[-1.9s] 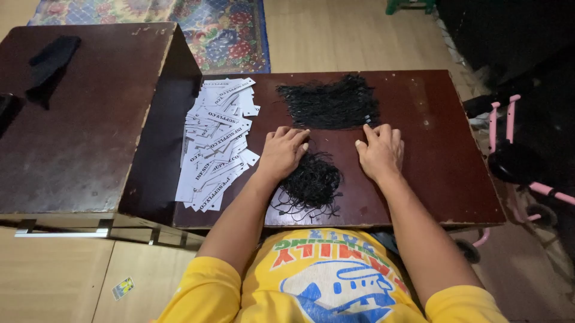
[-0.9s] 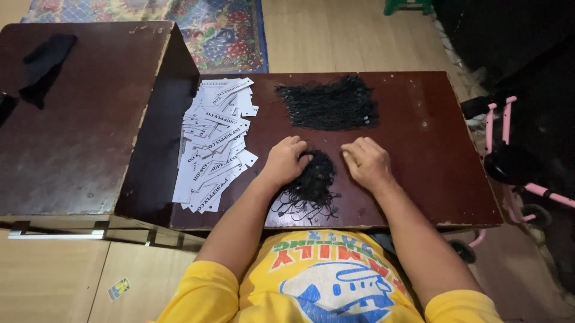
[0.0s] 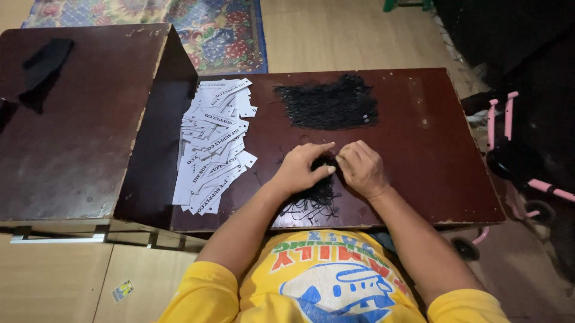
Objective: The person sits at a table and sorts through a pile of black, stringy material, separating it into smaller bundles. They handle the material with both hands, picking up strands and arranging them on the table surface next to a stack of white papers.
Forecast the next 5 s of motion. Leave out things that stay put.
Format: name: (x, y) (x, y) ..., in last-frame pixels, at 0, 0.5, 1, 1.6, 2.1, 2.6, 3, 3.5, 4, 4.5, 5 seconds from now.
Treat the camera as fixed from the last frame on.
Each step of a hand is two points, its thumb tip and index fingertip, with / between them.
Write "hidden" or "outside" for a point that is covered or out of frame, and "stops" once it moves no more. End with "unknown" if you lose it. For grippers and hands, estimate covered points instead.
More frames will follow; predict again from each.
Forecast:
thin black string: (334, 157) (341, 148) (331, 134) (326, 138) (327, 138) (328, 137) (326, 138) (327, 134) (328, 129) hidden hidden
left hand: (333, 169)/(333, 144) (305, 147)/(307, 151) (294, 129)/(292, 131) (286, 133)/(284, 135) (290, 139)/(284, 137) (280, 137)/(279, 131) (290, 143)/(289, 136) (293, 143)/(291, 134) (295, 143)/(290, 127) (317, 166)/(315, 141) (309, 160)/(316, 141)
right hand: (340, 154)/(341, 160) (365, 139)/(368, 140) (375, 137)/(378, 138) (368, 139)/(370, 137) (364, 142)/(367, 138) (378, 139)/(375, 134) (365, 145)/(360, 140) (363, 144)/(363, 137) (360, 143)/(366, 130) (364, 144)/(365, 131) (334, 165)/(339, 163)

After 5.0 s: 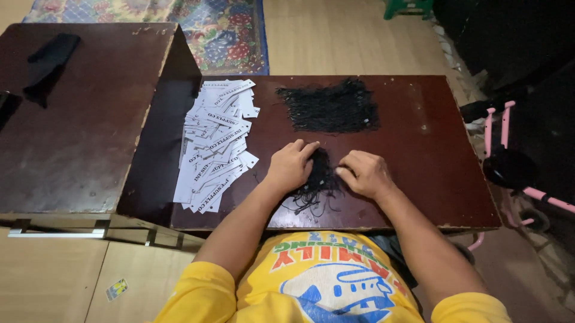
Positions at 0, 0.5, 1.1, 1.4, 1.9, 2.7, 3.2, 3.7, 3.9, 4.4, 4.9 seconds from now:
thin black string: hidden hidden (342, 161) (339, 158) (354, 157) (331, 146) (330, 148) (332, 141) (333, 141) (330, 137) (331, 136)
left hand: (311, 162)/(318, 143) (312, 157)/(313, 148) (327, 175)/(311, 168) (329, 168)/(324, 138) (357, 179)/(353, 162) (297, 140)/(294, 139) (295, 139)/(293, 139) (296, 140)/(291, 143) (297, 140)/(292, 143) (291, 141)/(284, 139) (303, 145)/(298, 131)
right hand: (336, 167)/(340, 165) (338, 173)/(343, 170) (355, 151)/(354, 148) (350, 154)/(347, 148) (362, 145)/(360, 142) (368, 147)/(365, 141) (375, 150)/(366, 146) (366, 152)/(368, 146) (365, 152)/(370, 145) stops

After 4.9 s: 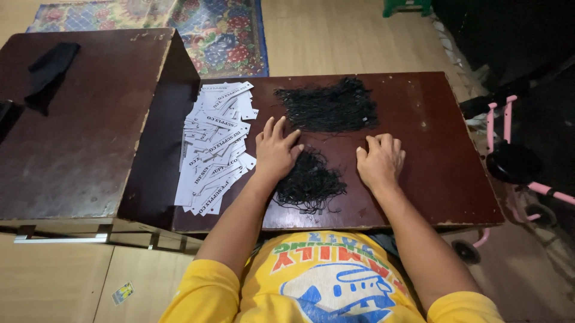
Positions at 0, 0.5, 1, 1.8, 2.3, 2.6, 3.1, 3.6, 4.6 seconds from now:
left hand: (302, 146)/(297, 133) (303, 147)/(293, 132) (293, 139)/(295, 126) (308, 149)/(301, 149) (309, 155)/(301, 155) (306, 153)/(303, 155) (325, 166)/(322, 158) (323, 164)/(325, 157) (328, 166)/(327, 163)
right hand: (361, 151)/(369, 140) (355, 148)/(369, 135) (358, 146)/(372, 131) (354, 148)/(362, 137) (331, 170)/(329, 164) (333, 166)/(335, 161) (330, 167)/(326, 157) (330, 166)/(337, 169) (347, 150)/(347, 149)

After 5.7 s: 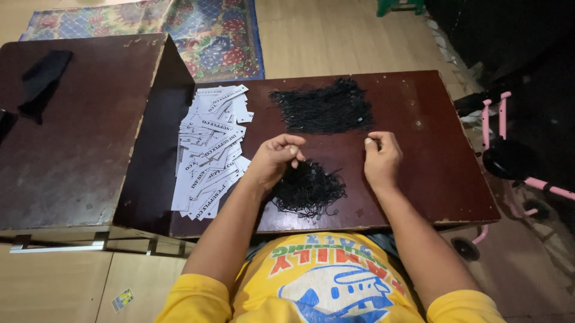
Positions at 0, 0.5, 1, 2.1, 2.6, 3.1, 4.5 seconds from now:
thin black string: (334, 151) (338, 158) (336, 139) (327, 142) (329, 143) (329, 142) hidden
left hand: (298, 151)/(302, 140) (338, 174)/(337, 138) (300, 131)/(309, 136) (290, 144)/(283, 143) (284, 149)/(284, 139) (291, 149)/(289, 140) (307, 155)/(299, 140)
right hand: (370, 140)/(372, 136) (343, 154)/(339, 155) (376, 139)/(376, 135) (366, 144)/(367, 141) (380, 145)/(378, 139) (366, 149)/(367, 141) (342, 153)/(346, 138)

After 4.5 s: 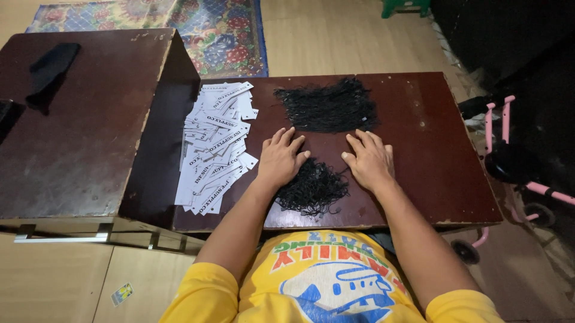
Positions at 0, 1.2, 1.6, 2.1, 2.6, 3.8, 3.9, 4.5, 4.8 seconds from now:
left hand: (309, 153)/(302, 138) (307, 158)/(296, 159) (307, 158)/(296, 159) (314, 161)/(296, 159) (310, 162)/(295, 159) (303, 156)/(294, 157) stops
right hand: (345, 153)/(349, 137) (331, 174)/(342, 167) (335, 173)/(343, 167) (337, 169)/(343, 165) (346, 157)/(348, 156) (355, 155)/(352, 151) stops

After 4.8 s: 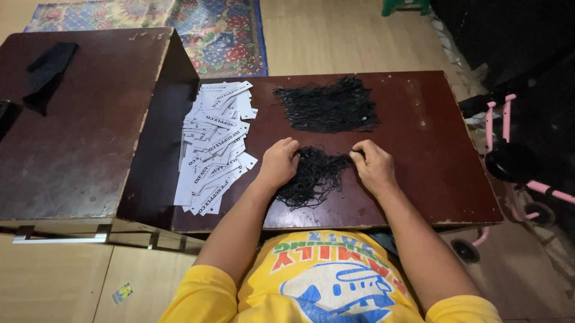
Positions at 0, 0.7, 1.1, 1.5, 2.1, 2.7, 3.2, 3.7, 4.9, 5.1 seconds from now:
tangled pile of black strings: (311, 176) (311, 176) (311, 176) (311, 176) (311, 175) (305, 176) (305, 176) (302, 182) (296, 175) (296, 175)
left hand: (298, 156)/(296, 152) (299, 156)/(295, 153) (299, 156)/(296, 151) (298, 155)/(295, 153) (305, 149)/(304, 139) (350, 169)/(352, 132) (329, 145)/(332, 147) (317, 158)/(314, 152) (350, 173)/(350, 172) (346, 177)/(349, 176)
right hand: (354, 153)/(354, 149) (355, 153)/(353, 149) (357, 154)/(359, 151) (354, 153)/(352, 150) (365, 149)/(360, 145) (360, 150)/(348, 143) (366, 144)/(358, 138) (357, 149)/(351, 145) (364, 144)/(361, 144) (368, 141)/(367, 140)

